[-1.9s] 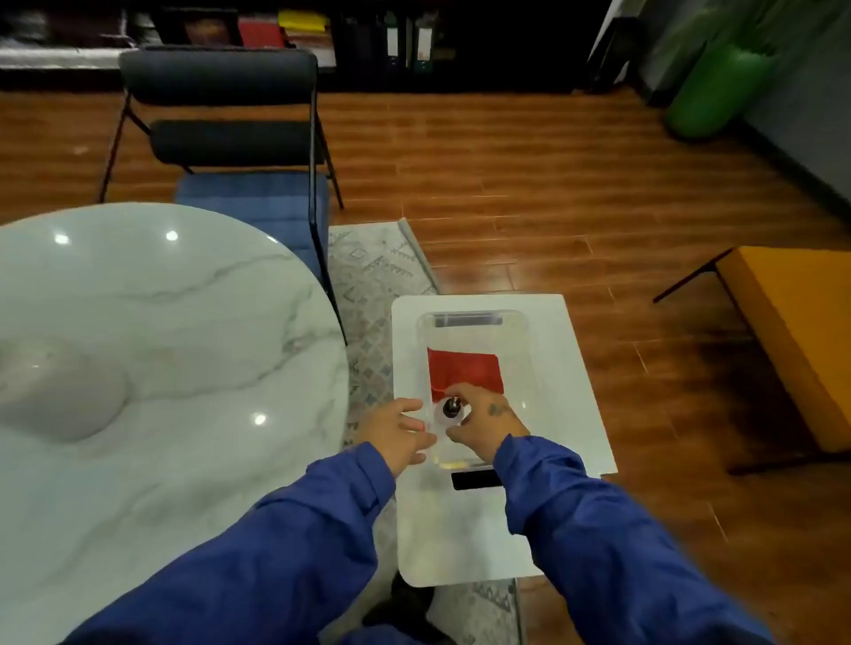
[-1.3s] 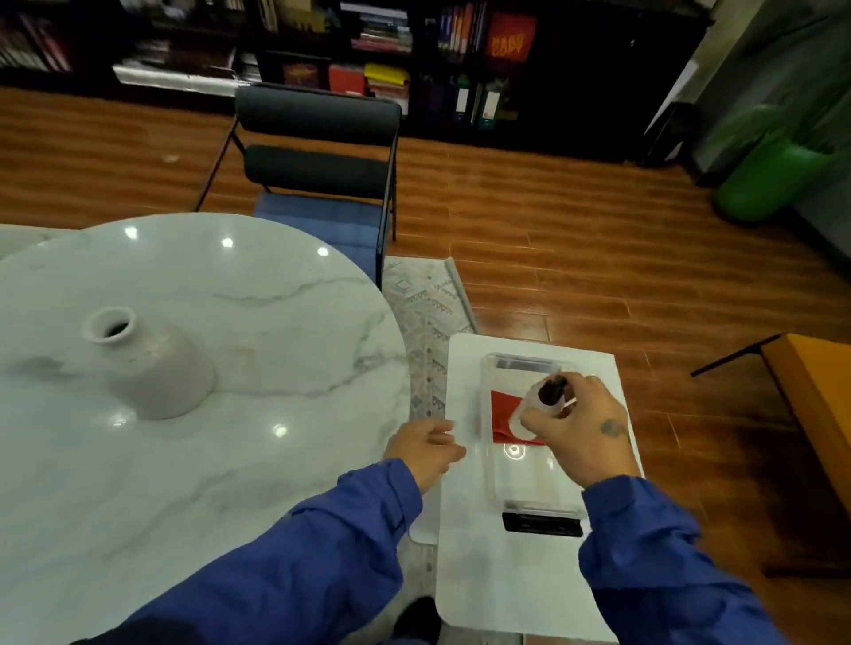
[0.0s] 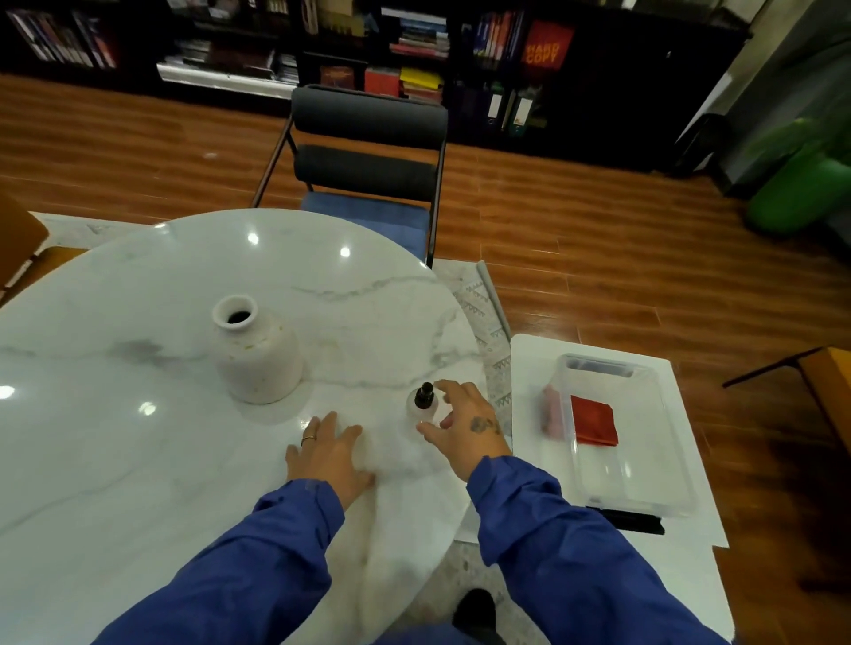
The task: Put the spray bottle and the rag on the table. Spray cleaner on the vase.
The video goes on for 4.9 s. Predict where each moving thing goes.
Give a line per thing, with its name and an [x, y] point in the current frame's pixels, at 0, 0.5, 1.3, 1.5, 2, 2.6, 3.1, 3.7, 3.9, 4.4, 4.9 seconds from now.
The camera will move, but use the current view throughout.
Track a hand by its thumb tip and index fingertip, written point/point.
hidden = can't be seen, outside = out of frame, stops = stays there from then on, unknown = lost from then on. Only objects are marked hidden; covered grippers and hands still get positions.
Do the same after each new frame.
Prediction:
clear spray bottle with black nozzle: [423, 404] [423, 404] [423, 404] [423, 404] [423, 404] [423, 404] [423, 404] [423, 404] [423, 404] [396, 397] [303, 437]
red rag: [590, 422] [579, 414] [557, 410] [563, 408] [559, 398] [384, 445] [351, 485] stops
left hand: [376, 471]/[359, 424] [405, 454]/[380, 417] [414, 497]/[385, 454] [413, 503]/[385, 458] [413, 505]/[386, 454] [338, 460]/[337, 436] [294, 459]/[310, 459] [299, 489]/[300, 468] [304, 467]/[302, 447] [369, 461]/[357, 409] [278, 504]/[287, 446]
right hand: [423, 420]/[432, 384] [592, 413]/[588, 399] [587, 418]/[580, 409] [593, 409]/[593, 406] [592, 399]/[593, 395] [383, 442]/[373, 447] [352, 500]/[352, 473] [396, 470]/[416, 452] [409, 434]/[448, 396] [389, 389]/[432, 328] [279, 412]/[335, 347]

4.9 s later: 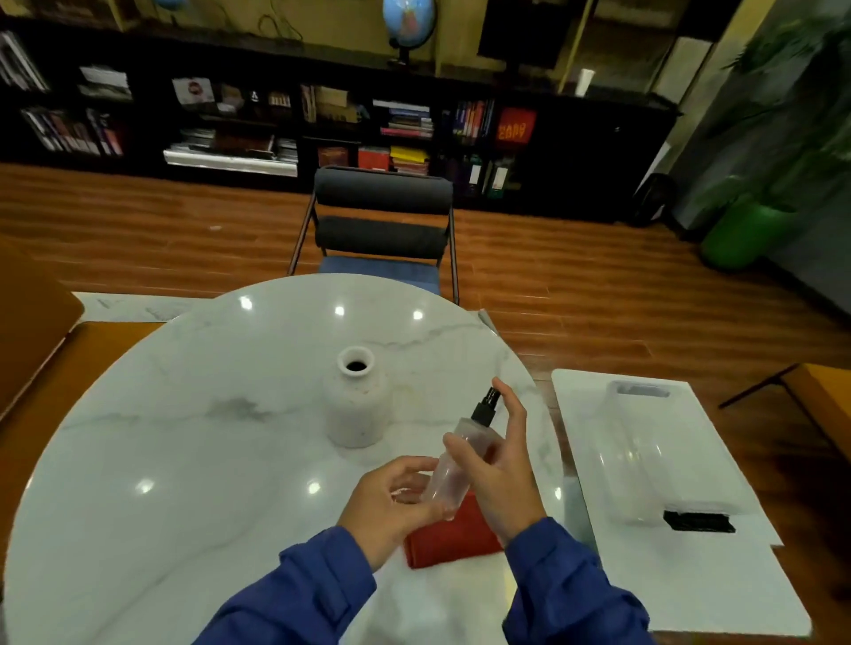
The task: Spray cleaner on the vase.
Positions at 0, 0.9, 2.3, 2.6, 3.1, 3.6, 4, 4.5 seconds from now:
clear spray bottle with black nozzle: [461, 459] [429, 462] [427, 473] [428, 476] [415, 475] [383, 470] [383, 480] [399, 464]
left hand: [459, 517]/[446, 469] [359, 373]/[366, 350] [365, 368]/[363, 338] [373, 363]/[360, 332] [373, 368]/[361, 335] [368, 369]/[349, 343] stops
right hand: [446, 437]/[491, 378] [410, 462]/[431, 397] [408, 470]/[422, 416] [408, 475]/[419, 421] [401, 475]/[405, 416] [378, 467]/[370, 412] [376, 476]/[369, 423] [381, 470]/[387, 407]

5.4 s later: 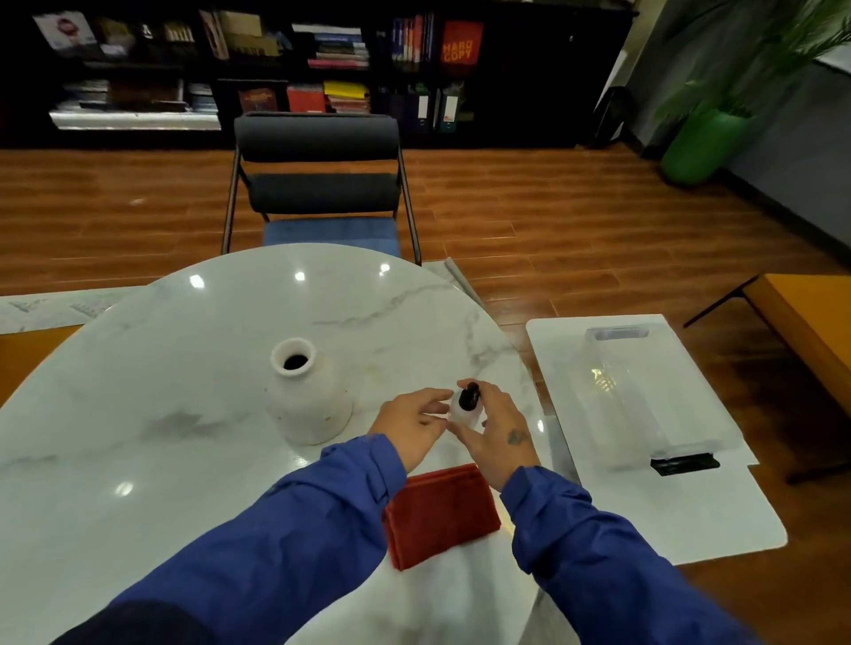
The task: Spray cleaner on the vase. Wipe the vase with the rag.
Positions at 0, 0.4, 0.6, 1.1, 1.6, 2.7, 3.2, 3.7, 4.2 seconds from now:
red rag: [440, 515] [440, 515] [440, 515] [434, 516] [371, 505] [372, 312] [377, 351] [370, 351] [370, 354]
left hand: [440, 423]/[453, 395] [440, 421]/[447, 395] [420, 454]/[418, 429] [380, 522]/[389, 500] [371, 510]/[394, 469] [311, 376]/[289, 329] [316, 375]/[300, 337] stops
right hand: [448, 419]/[459, 381] [446, 423]/[465, 380] [458, 463]/[476, 427] [418, 560]/[407, 541] [406, 476]/[394, 465] [388, 319]/[383, 316] [357, 370]/[346, 364] [354, 366]/[343, 364] [350, 365]/[341, 361]

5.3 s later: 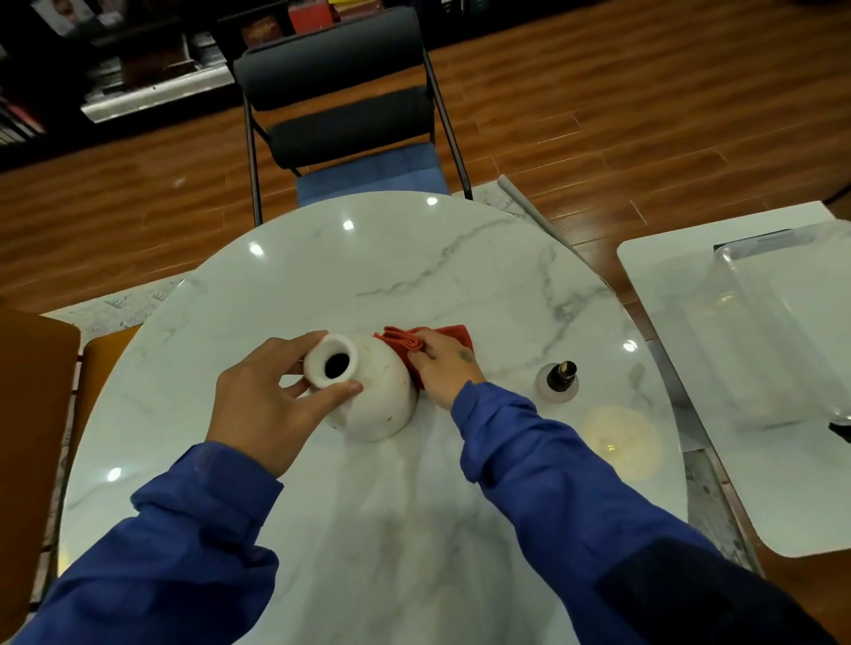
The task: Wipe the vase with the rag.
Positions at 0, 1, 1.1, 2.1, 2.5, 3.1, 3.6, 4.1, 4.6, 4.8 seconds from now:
red rag: [423, 346] [443, 374] [430, 352] [367, 334] [355, 333] [381, 343] [386, 347] [382, 342] [382, 346] [411, 370]
right hand: [413, 349]/[401, 343] [433, 386]/[419, 368] [422, 363]/[404, 349] [393, 344]/[357, 330] [376, 343]/[343, 325] [402, 377]/[370, 353] [414, 365]/[384, 343] [404, 357]/[377, 334] [402, 377]/[379, 340] [418, 414]/[400, 375]

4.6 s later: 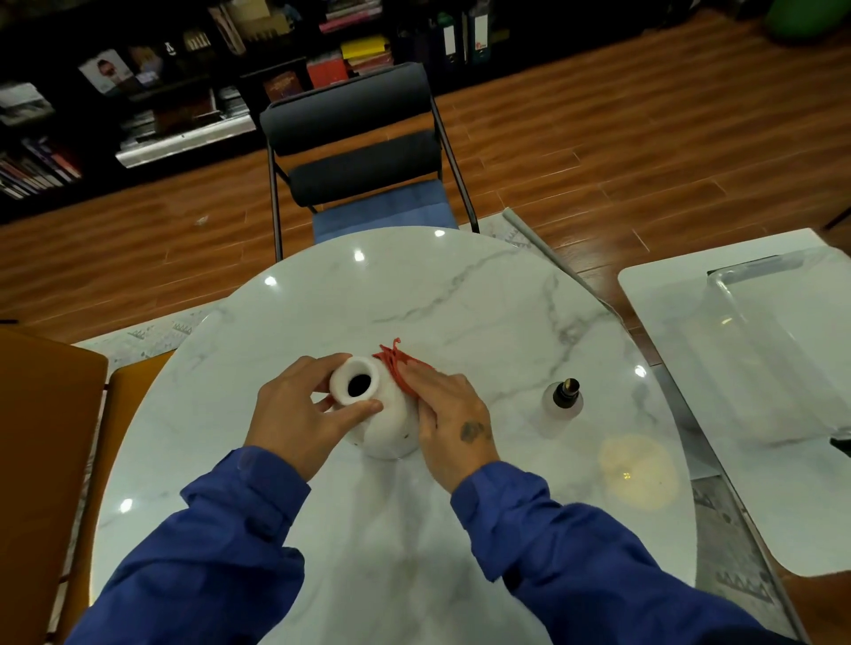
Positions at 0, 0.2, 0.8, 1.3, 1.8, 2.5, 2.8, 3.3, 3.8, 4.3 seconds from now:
red rag: [399, 367] [426, 389] [416, 372] [403, 359] [380, 359] [381, 359] [387, 361] [387, 360] [386, 359] [454, 426]
right hand: [418, 396]/[396, 361] [432, 431]/[416, 394] [426, 381]/[405, 358] [416, 361]/[389, 351] [398, 377]/[373, 355] [399, 377]/[372, 354] [406, 377]/[380, 356] [401, 367]/[376, 352] [400, 366]/[371, 353] [472, 401]/[449, 381]

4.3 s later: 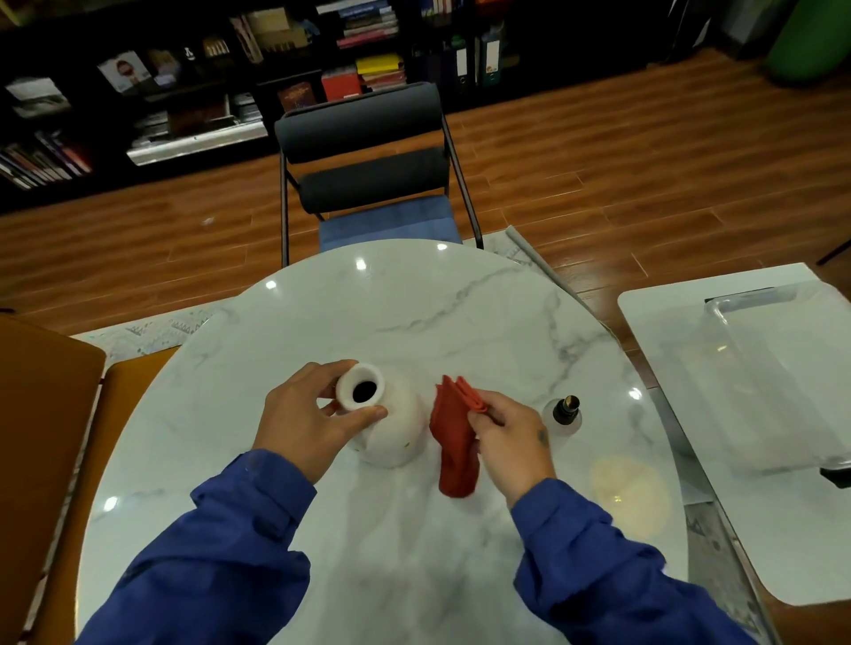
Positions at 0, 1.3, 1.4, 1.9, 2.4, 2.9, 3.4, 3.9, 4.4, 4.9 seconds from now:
red rag: [455, 436] [451, 452] [446, 461] [433, 416] [438, 426] [432, 414] [413, 368] [397, 363] [405, 372] [447, 530]
left hand: [384, 410]/[366, 367] [390, 403]/[361, 343] [384, 401]/[369, 351] [389, 386]/[360, 358] [394, 383]/[354, 361] [396, 382]/[352, 365] [399, 381]/[353, 365] [401, 379]/[356, 367] [400, 378]/[354, 367] [385, 405]/[372, 347]
right hand: [473, 413]/[453, 392] [454, 413]/[440, 393] [452, 425]/[438, 402] [436, 414]/[422, 390] [430, 447]/[424, 411] [432, 443]/[423, 407] [422, 412]/[408, 374] [414, 398]/[398, 362] [420, 413]/[402, 378] [463, 487]/[447, 469]

